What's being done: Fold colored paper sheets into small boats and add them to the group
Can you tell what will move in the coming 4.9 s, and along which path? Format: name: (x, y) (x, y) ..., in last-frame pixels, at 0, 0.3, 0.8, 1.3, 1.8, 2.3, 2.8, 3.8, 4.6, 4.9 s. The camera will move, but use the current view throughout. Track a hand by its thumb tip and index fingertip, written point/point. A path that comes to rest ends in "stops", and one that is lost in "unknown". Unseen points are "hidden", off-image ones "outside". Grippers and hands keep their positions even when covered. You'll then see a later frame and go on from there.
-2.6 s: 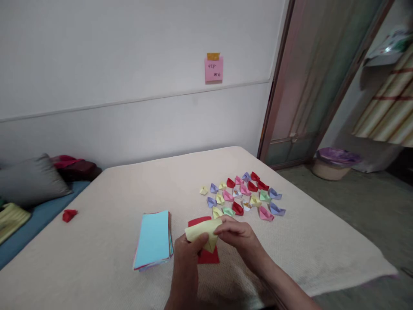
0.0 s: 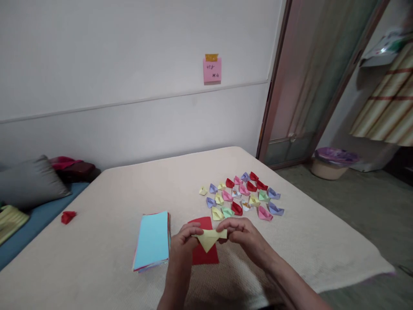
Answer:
pale yellow folded paper: (208, 239) (210, 234) (214, 231) (212, 229) (211, 235) (209, 236) stops
left hand: (198, 238)/(202, 234) (206, 237)/(204, 230) (218, 239)/(217, 245) (218, 237)/(217, 242) (205, 234)/(206, 226) (206, 232)/(207, 223) (203, 233)/(205, 227) (206, 231)/(206, 235) (201, 232)/(202, 229) (197, 232)/(201, 231)
right hand: (229, 238)/(218, 231) (224, 232)/(220, 227) (220, 223)/(224, 226) (216, 227)/(218, 222) (213, 234)/(211, 228) (209, 237)/(204, 231) (208, 239)/(204, 233) (208, 238)/(206, 244) (208, 237)/(204, 236) (207, 236)/(203, 235)

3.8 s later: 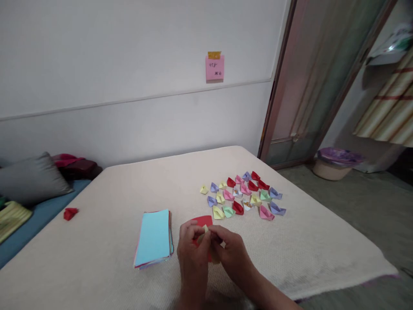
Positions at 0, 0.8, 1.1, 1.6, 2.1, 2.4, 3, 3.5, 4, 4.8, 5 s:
pale yellow folded paper: (209, 238) (209, 237) (209, 237) (208, 237) (209, 237) (208, 236) (208, 246) (208, 250) (211, 248) (209, 258) (210, 258)
left hand: (207, 230)/(208, 234) (202, 231)/(203, 228) (199, 230)/(202, 230) (199, 229)/(198, 228) (205, 231)/(208, 232) (205, 231)/(208, 232) (203, 230)/(205, 236) (204, 230)/(201, 240) (213, 235)/(206, 236) (210, 233)/(206, 245) (208, 230)/(203, 245)
right hand: (209, 237)/(207, 242) (209, 236)/(205, 234) (208, 235)/(204, 234) (206, 236)/(203, 237) (208, 235)/(206, 239) (209, 236)/(206, 241) (208, 245)/(202, 238) (211, 249)/(204, 239) (212, 244)/(208, 230) (215, 253)/(205, 232) (216, 253)/(206, 233)

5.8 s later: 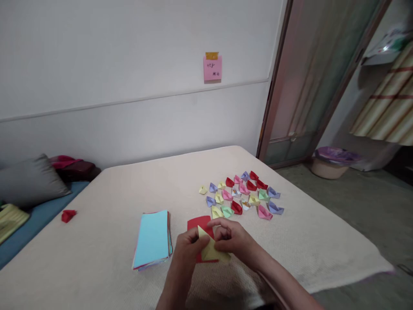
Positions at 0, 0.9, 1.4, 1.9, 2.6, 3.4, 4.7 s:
pale yellow folded paper: (209, 248) (214, 249) (212, 243) (213, 248) (215, 251) (215, 248) (212, 239)
left hand: (211, 236)/(210, 241) (213, 243)/(213, 253) (209, 238)/(208, 245) (211, 240)/(209, 247) (215, 242)/(212, 250) (214, 241)/(211, 250) (210, 235)/(212, 245)
right hand: (216, 247)/(209, 228) (218, 238)/(214, 221) (221, 223)/(218, 216) (220, 237)/(217, 223) (218, 244)/(211, 231) (221, 238)/(215, 232) (214, 232)/(219, 236)

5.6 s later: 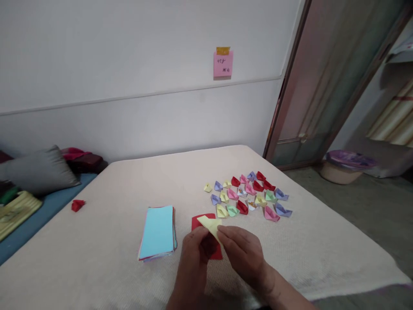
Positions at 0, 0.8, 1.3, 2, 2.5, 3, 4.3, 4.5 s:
pale yellow folded paper: (212, 226) (208, 227) (207, 225) (216, 235) (218, 236) (219, 228) stops
left hand: (209, 227)/(216, 227) (211, 228)/(213, 232) (209, 232)/(208, 243) (210, 234)/(211, 240) (208, 235)/(213, 231) (217, 231)/(218, 231) (217, 230)/(215, 222) (217, 230)/(214, 224)
right hand: (225, 239)/(214, 234) (224, 243)/(211, 238) (217, 242)/(208, 233) (225, 229)/(216, 228) (226, 229)/(218, 229) (226, 228)/(224, 226) (225, 228)/(221, 220) (226, 228)/(221, 220)

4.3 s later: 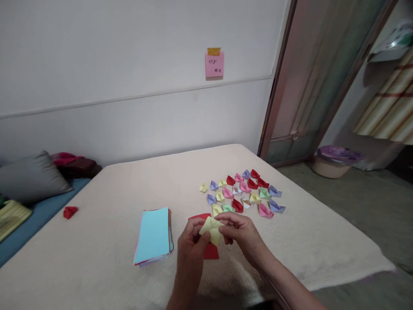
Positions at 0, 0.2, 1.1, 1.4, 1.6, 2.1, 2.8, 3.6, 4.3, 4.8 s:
left hand: (211, 230)/(209, 223) (211, 231)/(208, 224) (211, 232)/(208, 226) (208, 234)/(208, 235) (205, 231)/(204, 225) (211, 230)/(213, 233) (204, 225)/(206, 235) (205, 229)/(206, 230) (212, 230)/(205, 224) (210, 229)/(212, 226)
right hand: (219, 228)/(215, 220) (220, 228)/(215, 220) (220, 228)/(215, 226) (223, 232)/(218, 231) (225, 232)/(219, 232) (218, 229)/(215, 223) (216, 226)/(220, 235) (219, 218)/(220, 233) (216, 226)/(216, 231) (216, 228)/(215, 232)

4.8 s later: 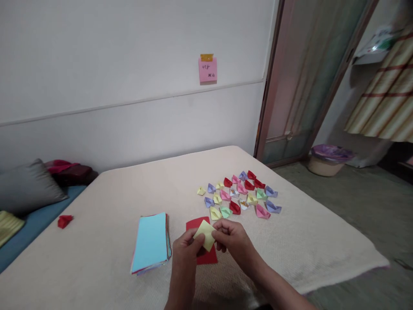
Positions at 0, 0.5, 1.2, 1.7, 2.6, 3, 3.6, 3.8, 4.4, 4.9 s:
pale yellow folded paper: (206, 234) (209, 237) (206, 235) (206, 234) (218, 252) (223, 248) (211, 235) (215, 234) (228, 250) (221, 239)
left hand: (207, 233)/(208, 229) (204, 238)/(207, 238) (206, 234)/(202, 235) (207, 235)/(197, 224) (214, 241)/(215, 251) (217, 237)/(220, 251) (217, 237)/(214, 248) (217, 236)/(217, 245) (232, 248)/(228, 257) (219, 241)/(223, 244)
right hand: (212, 232)/(212, 236) (220, 234)/(213, 236) (215, 232)/(216, 238) (215, 232)/(220, 242) (222, 244)/(226, 257) (226, 241)/(230, 252) (223, 235)/(223, 243) (225, 233)/(228, 242) (234, 221)/(242, 235) (230, 236)/(228, 238)

